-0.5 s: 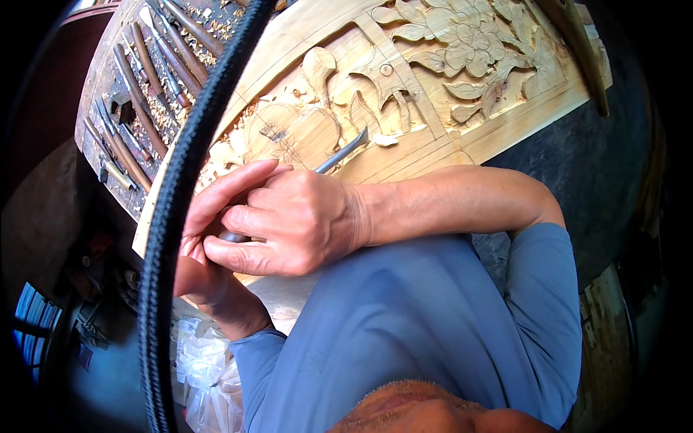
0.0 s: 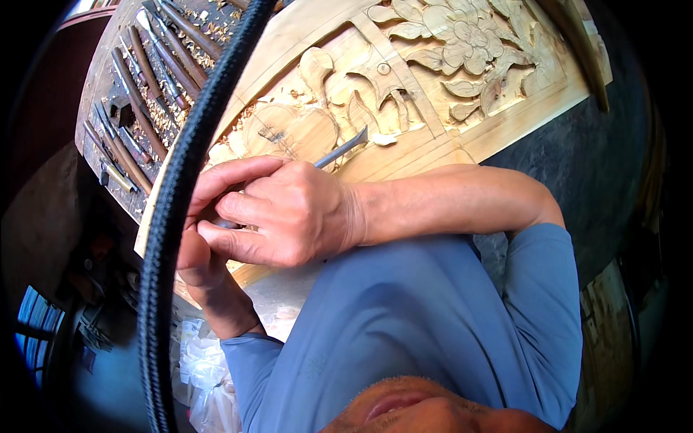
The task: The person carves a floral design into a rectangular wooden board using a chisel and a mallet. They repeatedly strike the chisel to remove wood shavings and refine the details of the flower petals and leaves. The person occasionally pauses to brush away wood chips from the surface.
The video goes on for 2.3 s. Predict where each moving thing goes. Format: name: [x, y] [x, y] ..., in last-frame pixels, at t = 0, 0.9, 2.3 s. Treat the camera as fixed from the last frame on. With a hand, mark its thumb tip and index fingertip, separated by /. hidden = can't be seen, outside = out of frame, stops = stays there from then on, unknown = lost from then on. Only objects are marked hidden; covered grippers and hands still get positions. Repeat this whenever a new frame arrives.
wood-handled carving chisel: [316, 166] [314, 162] [550, 234]
left hand: [146, 272]/[253, 164] [141, 349]/[200, 136] [481, 247]/[483, 235]
right hand: [235, 238]/[213, 232] [234, 232]/[201, 226] [532, 228]/[556, 215]

